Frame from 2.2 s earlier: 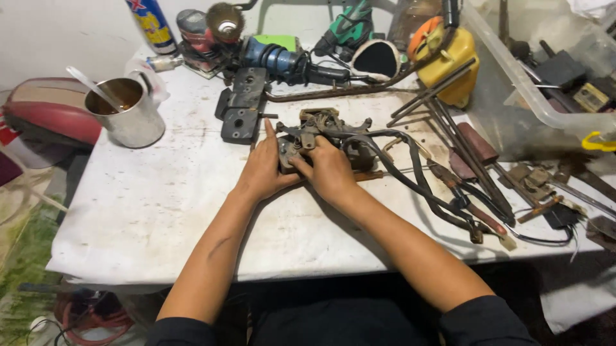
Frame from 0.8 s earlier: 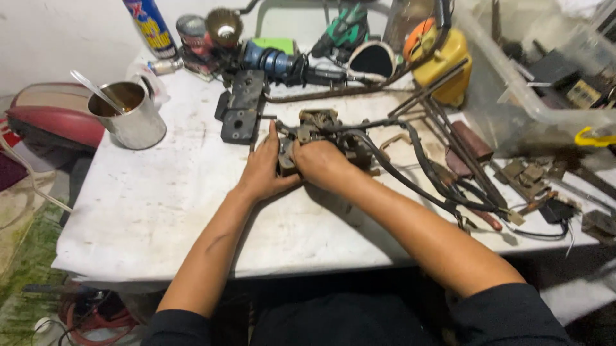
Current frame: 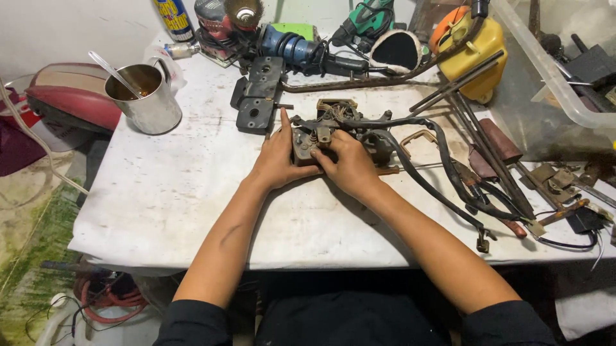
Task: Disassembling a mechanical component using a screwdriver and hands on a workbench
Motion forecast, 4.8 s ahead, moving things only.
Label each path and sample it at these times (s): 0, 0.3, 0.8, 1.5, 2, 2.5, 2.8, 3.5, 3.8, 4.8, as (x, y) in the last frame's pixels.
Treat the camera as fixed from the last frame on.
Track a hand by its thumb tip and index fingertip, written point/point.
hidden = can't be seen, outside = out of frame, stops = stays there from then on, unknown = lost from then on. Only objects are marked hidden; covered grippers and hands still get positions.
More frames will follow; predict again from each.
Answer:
metal bracket with black housing and wiring harness: (341, 123) (338, 122) (341, 114) (360, 91) (372, 85) (389, 76) (376, 87) stops
square metal gauge: (376, 149) (376, 149) (378, 138) (371, 140) (367, 135) (375, 130) (369, 133) stops
left hand: (318, 173)/(281, 109) (317, 171)/(284, 112) (321, 174)/(282, 111) (320, 177)/(282, 110) (326, 175)/(284, 106) (391, 153)/(350, 98) (384, 149)/(341, 104) (381, 154)/(342, 104) (380, 154)/(345, 108) (383, 155)/(350, 108)
right hand: (316, 152)/(322, 151) (316, 151)/(322, 149) (328, 124)/(327, 126) (362, 80)/(366, 83) (387, 58)/(387, 65) (403, 83)/(414, 77) (377, 117)/(383, 118) (372, 122)/(382, 120) (378, 118)/(378, 118) (378, 120)/(386, 119)

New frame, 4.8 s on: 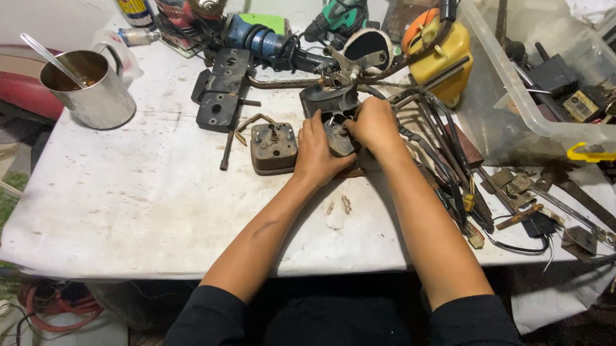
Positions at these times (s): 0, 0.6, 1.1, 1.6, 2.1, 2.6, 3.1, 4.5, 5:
metal bracket with black housing and wiring harness: (336, 89) (336, 89) (336, 89) (336, 89) (336, 89) (363, 107) (366, 101) stops
square metal gauge: (340, 137) (339, 140) (339, 144) (338, 147) (336, 146) (339, 149) (333, 128) (338, 134) (356, 129)
left hand: (353, 160)/(320, 111) (354, 161)/(318, 106) (347, 166)/(314, 98) (351, 167)/(309, 101) (351, 170)/(309, 106) (348, 179)/(311, 100) (304, 115)/(335, 121) (313, 124)/(325, 102) (344, 138)/(343, 115)
right hand: (349, 124)/(356, 122) (353, 123)/(354, 124) (354, 129)/(356, 127) (347, 135)/(358, 131) (350, 128)/(352, 136) (372, 113)/(370, 114) (351, 130)/(345, 107) (348, 132)/(344, 114) (386, 114)/(370, 98)

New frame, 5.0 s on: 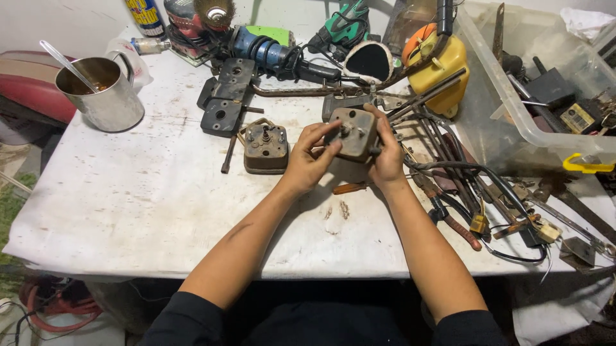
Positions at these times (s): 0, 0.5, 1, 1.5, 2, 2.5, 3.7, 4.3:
square metal gauge: (352, 135) (367, 134) (344, 148) (341, 150) (347, 149) (344, 143) (323, 126) (322, 130)
left hand: (340, 143)/(340, 120) (353, 150)/(343, 138) (286, 117)/(328, 132) (278, 121)/(328, 129) (318, 125)/(329, 129) (350, 177)/(334, 113) (341, 153)/(311, 107) (343, 157)/(308, 109)
right hand: (381, 121)/(366, 105) (394, 116)/(370, 104) (375, 124)/(351, 114) (369, 131)/(351, 115) (380, 126)/(359, 114) (376, 121)/(349, 112) (356, 129)/(357, 126) (352, 191)/(350, 181)

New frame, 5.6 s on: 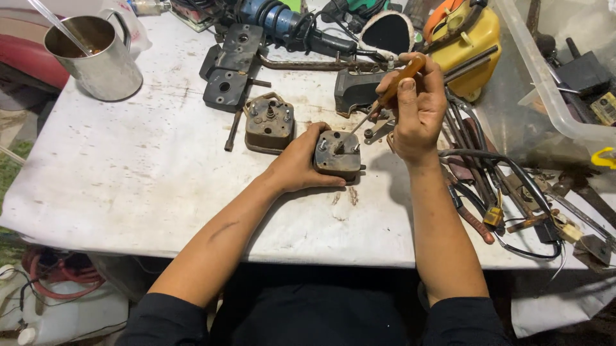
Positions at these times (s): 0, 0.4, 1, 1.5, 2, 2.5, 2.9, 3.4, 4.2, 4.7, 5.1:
orange-handled screwdriver: (381, 102) (371, 102) (363, 96) (363, 99) (364, 90) (356, 105) (357, 106) (357, 108) (355, 112) (371, 112) (353, 112)
left hand: (345, 185)/(331, 132) (345, 185)/(332, 131) (342, 178)/(343, 130) (343, 171)/(344, 138) (340, 156)/(342, 137) (338, 146)/(340, 145) (339, 151)/(336, 150) (331, 137)/(338, 138) (338, 184)/(338, 131) (339, 184)/(338, 131) (337, 162)/(339, 122)
right hand: (406, 80)/(402, 60) (394, 81)/(373, 63) (370, 86)/(356, 78) (361, 91)/(359, 83) (371, 83)/(352, 80) (375, 20)/(361, 61) (390, 19)/(377, 61) (384, 23)/(371, 67) (375, 24)/(375, 66) (412, 41)/(386, 67) (359, 40)/(371, 80)

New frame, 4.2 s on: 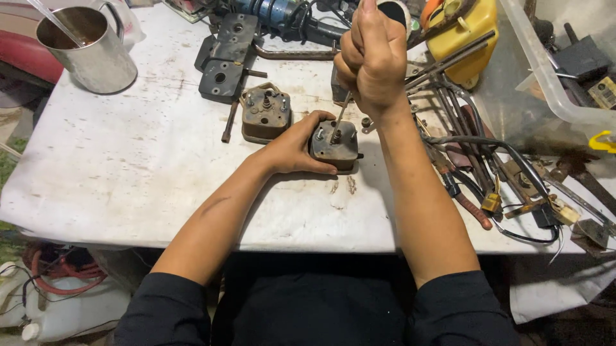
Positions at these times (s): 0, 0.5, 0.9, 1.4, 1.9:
orange-handled screwdriver: (349, 94) (365, 94) (346, 94) (337, 100) (337, 100)
left hand: (335, 171)/(335, 119) (336, 171)/(334, 118) (334, 149)/(335, 109) (333, 136)/(329, 135) (333, 138)/(329, 138)
right hand: (368, 3)/(370, 48) (407, 20)/(380, 49) (352, 19)/(365, 61) (357, 5)/(353, 57) (338, 14)/(348, 57)

